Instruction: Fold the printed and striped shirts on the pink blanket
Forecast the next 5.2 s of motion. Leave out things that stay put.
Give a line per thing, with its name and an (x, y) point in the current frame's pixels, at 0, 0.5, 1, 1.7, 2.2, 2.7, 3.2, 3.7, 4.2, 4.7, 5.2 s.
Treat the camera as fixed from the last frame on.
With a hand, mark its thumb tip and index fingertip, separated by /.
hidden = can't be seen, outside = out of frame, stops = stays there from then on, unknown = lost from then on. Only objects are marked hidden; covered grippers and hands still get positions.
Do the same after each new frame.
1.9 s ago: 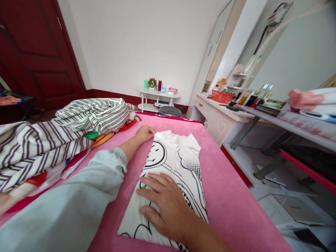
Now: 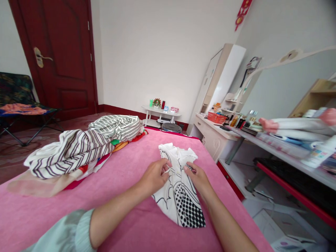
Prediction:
white shirt with black smiley print: (178, 182) (185, 173) (209, 153) (198, 151) (195, 148) (194, 144) (193, 150) (194, 145) (195, 146) stops
green-striped white shirt: (117, 127) (117, 127) (117, 127) (117, 127) (117, 127) (117, 127) (117, 127) (117, 127) (117, 127) (117, 127) (124, 124)
left hand: (166, 175)/(171, 169) (196, 187)/(200, 188) (163, 162)/(166, 157) (164, 161)/(167, 158) (165, 161)/(167, 160) (164, 161)/(167, 160) (165, 161)/(167, 160) (165, 161)/(167, 160) (165, 162)/(167, 160) (164, 164)/(166, 164) (122, 132)/(115, 118)
right hand: (184, 167)/(186, 162) (187, 169)/(186, 167) (207, 136)/(205, 134) (196, 142)/(198, 144) (202, 146)/(205, 142) (182, 144)/(185, 142) (199, 146)/(197, 140) (190, 145)/(192, 142) (183, 151)/(186, 147) (168, 161)/(172, 156) (168, 164)/(166, 161)

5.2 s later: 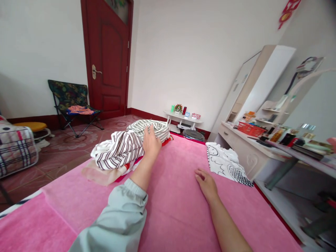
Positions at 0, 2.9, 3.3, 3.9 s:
green-striped white shirt: (155, 130) (183, 172) (183, 172) (187, 175)
right hand: (197, 175)/(194, 171) (210, 168)/(209, 165) (209, 168)/(208, 164) (219, 167)/(223, 163)

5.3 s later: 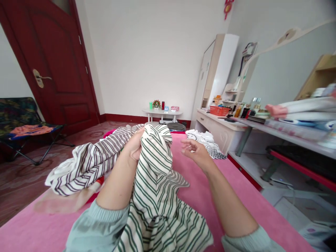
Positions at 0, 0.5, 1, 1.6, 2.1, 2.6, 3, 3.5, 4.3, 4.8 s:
green-striped white shirt: (158, 193) (163, 189) (170, 194) (168, 185) (168, 177) (162, 174) (158, 161) (155, 153) (171, 184) (173, 184)
left hand: (153, 128)/(153, 129) (142, 135)/(144, 134) (164, 167)/(163, 164) (156, 148)/(154, 149) unknown

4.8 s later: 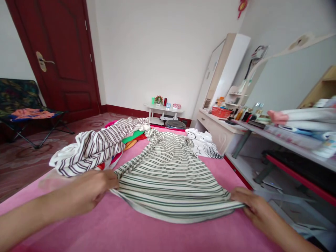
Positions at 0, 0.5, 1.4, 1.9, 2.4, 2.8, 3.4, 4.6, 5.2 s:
green-striped white shirt: (171, 175) (169, 181) (177, 171) (168, 169) (167, 169) (171, 167) (163, 169) (164, 177) (168, 181)
left hand: (102, 187)/(115, 188) (134, 189)/(132, 188) (167, 155)/(165, 148) (157, 147)/(152, 141) (149, 146)/(144, 144) (149, 146)/(146, 144) (145, 142)/(149, 135) (130, 137)/(130, 140) (135, 181)/(143, 175)
right hand: (241, 205)/(231, 207) (226, 205)/(220, 194) (193, 135)/(196, 135) (178, 141)/(177, 139) (181, 140)/(180, 140) (191, 140)/(195, 138) (187, 182)/(174, 173) (211, 157)/(212, 153) (215, 154)/(213, 152)

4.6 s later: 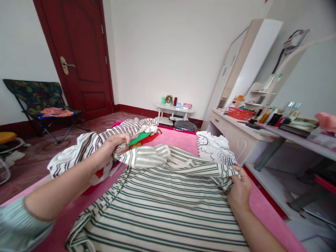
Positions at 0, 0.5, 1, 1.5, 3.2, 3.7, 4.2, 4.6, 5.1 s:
green-striped white shirt: (168, 196) (173, 201) (172, 194) (172, 187) hidden (179, 186) (179, 180) (182, 175) (178, 176)
left hand: (129, 144)/(129, 147) (133, 199)/(142, 191) unknown
right hand: (230, 173)/(230, 167) (236, 170)/(232, 166) unknown

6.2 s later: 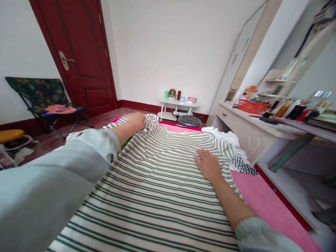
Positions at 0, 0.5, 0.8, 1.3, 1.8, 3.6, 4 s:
green-striped white shirt: (165, 182) (164, 178) (169, 182) (172, 183) (172, 185) (176, 179) (183, 178)
left hand: (149, 126)/(143, 121) (136, 116)/(136, 115) (164, 137)/(167, 135) (166, 142)/(167, 138) (167, 151)/(164, 143) outside outside
right hand: (196, 157)/(198, 151) (196, 157)/(197, 151) (196, 157)/(197, 151) (196, 157)/(197, 152) (196, 157)/(197, 152) (165, 122)/(166, 121) (176, 143)/(177, 138)

